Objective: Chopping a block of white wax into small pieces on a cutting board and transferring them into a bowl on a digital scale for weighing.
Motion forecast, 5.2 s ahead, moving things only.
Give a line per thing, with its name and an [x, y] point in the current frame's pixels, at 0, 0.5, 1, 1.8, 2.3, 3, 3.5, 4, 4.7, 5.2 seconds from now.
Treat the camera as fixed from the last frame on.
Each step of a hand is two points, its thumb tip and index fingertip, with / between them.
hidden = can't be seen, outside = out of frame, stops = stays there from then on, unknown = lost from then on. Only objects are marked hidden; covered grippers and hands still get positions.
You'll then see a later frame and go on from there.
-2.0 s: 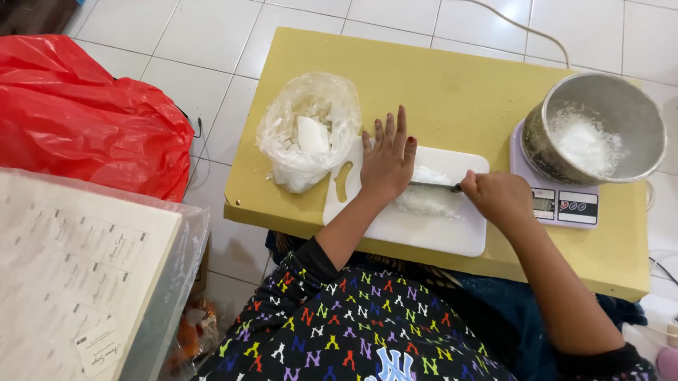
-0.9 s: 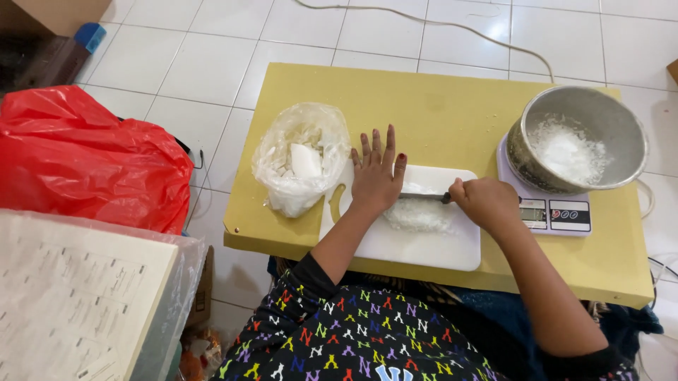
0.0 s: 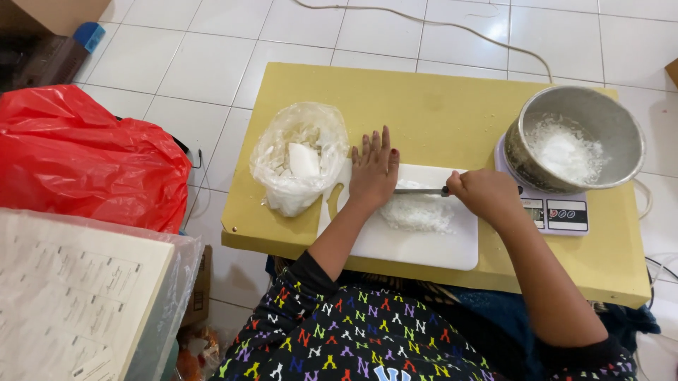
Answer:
left hand: [398, 150]/[386, 128] [396, 147]/[384, 125] [397, 140]/[387, 114] [399, 157]/[388, 134] [398, 157]/[386, 134] [393, 155]/[381, 131] [398, 146]/[385, 121] [402, 152]/[390, 126] [396, 152]/[383, 126] [397, 154]/[385, 130]
right hand: [451, 178]/[458, 199] [450, 176]/[457, 195] [448, 169]/[456, 186] [453, 189]/[464, 211] [457, 192]/[465, 213] [454, 177]/[465, 195] [458, 177]/[468, 195] [445, 192]/[460, 214] [440, 187]/[457, 204] [449, 188]/[460, 206]

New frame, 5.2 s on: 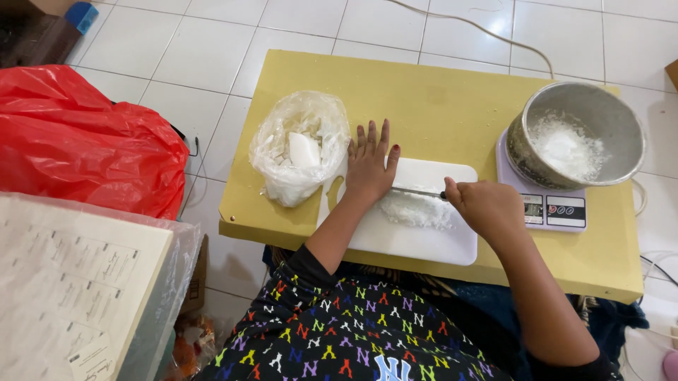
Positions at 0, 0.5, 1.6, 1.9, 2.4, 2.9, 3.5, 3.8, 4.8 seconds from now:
kitchen knife with black and red handle: [428, 194] [428, 196] [430, 202] [429, 202] [430, 201] [429, 203] [435, 207] [433, 209] [429, 232]
left hand: [398, 146]/[386, 121] [400, 147]/[387, 123] [403, 154]/[389, 124] [402, 155]/[387, 126] [396, 155]/[384, 125] [401, 157]/[395, 125] [410, 160]/[397, 128] [405, 160]/[392, 130] [396, 188]/[390, 153]
right hand: [449, 181]/[459, 200] [450, 185]/[459, 204] [455, 192]/[463, 208] [457, 193]/[463, 210] [460, 190]/[467, 210] [457, 193]/[461, 212] [466, 198]/[470, 218] [460, 198]/[466, 219] [458, 227]/[469, 247]

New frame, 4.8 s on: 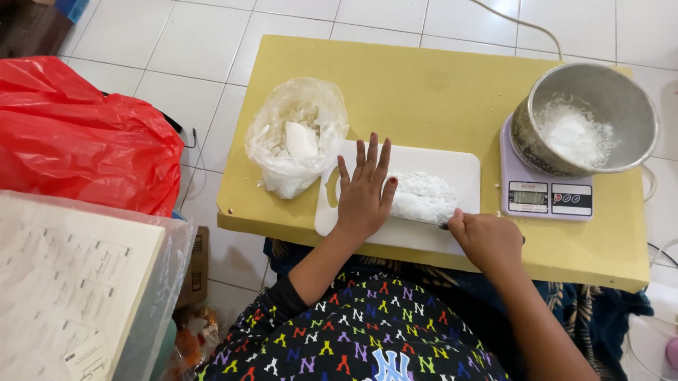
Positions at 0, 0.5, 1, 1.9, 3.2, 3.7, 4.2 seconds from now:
kitchen knife with black and red handle: [430, 223] [432, 197] [432, 190] [433, 187] [432, 179] [433, 178] [438, 176]
left hand: [395, 179]/[389, 142] [407, 155]/[398, 121] [398, 150]/[387, 121] [403, 145]/[390, 117] [396, 137]/[387, 112] [399, 138]/[389, 114] [405, 131]/[396, 103]
right hand: [460, 217]/[471, 237] [463, 188]/[468, 205] [460, 176]/[469, 197] [458, 173]/[464, 195] [458, 167]/[468, 185] stops

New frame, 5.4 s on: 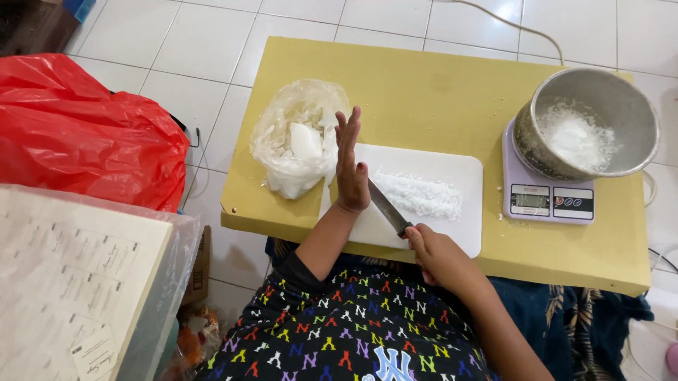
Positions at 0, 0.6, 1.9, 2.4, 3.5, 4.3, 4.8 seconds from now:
kitchen knife with black and red handle: [394, 217] [411, 211] [463, 182] [452, 234] [443, 194] [444, 187] [444, 189]
left hand: [362, 169]/[359, 120] [374, 161]/[387, 118] [370, 155]/[379, 118] [339, 140]/[344, 109] [425, 156]/[423, 117] [419, 146]/[410, 114] [422, 144]/[414, 111]
right hand: [407, 229]/[409, 251] [430, 231]/[428, 252] [485, 205]/[498, 213] [491, 227]/[492, 242] [470, 182]/[476, 202] stops

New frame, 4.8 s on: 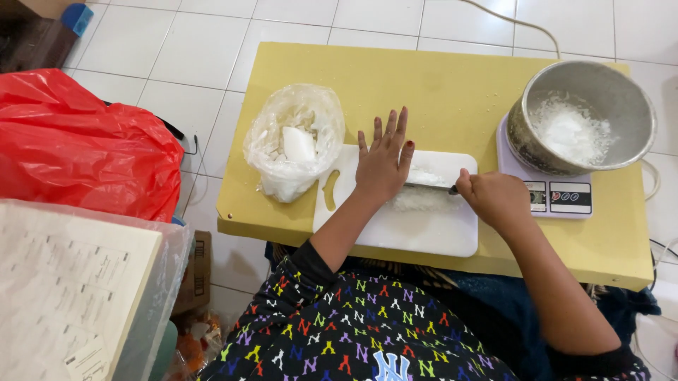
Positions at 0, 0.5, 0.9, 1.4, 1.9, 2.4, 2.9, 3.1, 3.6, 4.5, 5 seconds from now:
kitchen knife with black and red handle: [438, 187] [433, 182] [433, 183] [433, 166] [434, 181] [432, 182] [433, 186] [431, 188] [430, 188] [414, 218] [419, 204]
left hand: [413, 143]/[404, 111] [404, 138]/[392, 109] [402, 137]/[390, 109] [400, 119]/[390, 89] [403, 135]/[391, 107] [400, 136]/[385, 109] [402, 139]/[385, 112] [398, 139]/[383, 112] [395, 139]/[382, 112] [362, 164]/[359, 113] [380, 150]/[371, 109]
right hand: [462, 174]/[474, 196] [460, 167]/[468, 187] [460, 171]/[467, 195] [459, 152]/[468, 177] [461, 166]/[470, 191] [456, 167]/[468, 192] [460, 174]/[468, 197] [459, 175]/[470, 201] [460, 176]/[469, 200] [430, 224]/[444, 245] [438, 209]/[448, 232]

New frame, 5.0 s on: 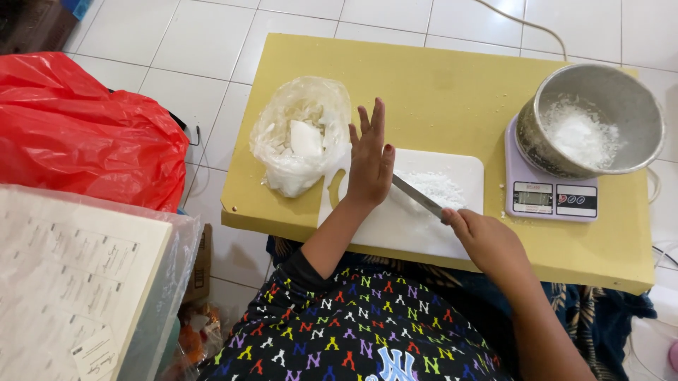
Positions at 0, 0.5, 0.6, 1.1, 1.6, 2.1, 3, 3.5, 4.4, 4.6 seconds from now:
kitchen knife with black and red handle: [427, 203] [434, 195] [437, 191] [440, 185] [444, 187] [451, 213] [443, 186] [446, 190] stops
left hand: [391, 147]/[383, 106] [414, 158]/[410, 119] [414, 156]/[410, 119] [414, 150]/[402, 120] [417, 150]/[410, 114] [421, 184]/[421, 148] [408, 157]/[404, 125] [408, 154]/[408, 123] [413, 160]/[410, 126] [408, 159]/[401, 125]
right hand: [446, 208]/[454, 232] [446, 186]/[458, 205] [451, 180]/[464, 198] [456, 171]/[467, 194] [467, 174]/[474, 194] [477, 203]/[485, 220] [470, 171]/[479, 192] [467, 176]/[475, 200] [471, 187]/[477, 205] [468, 179]/[477, 198]

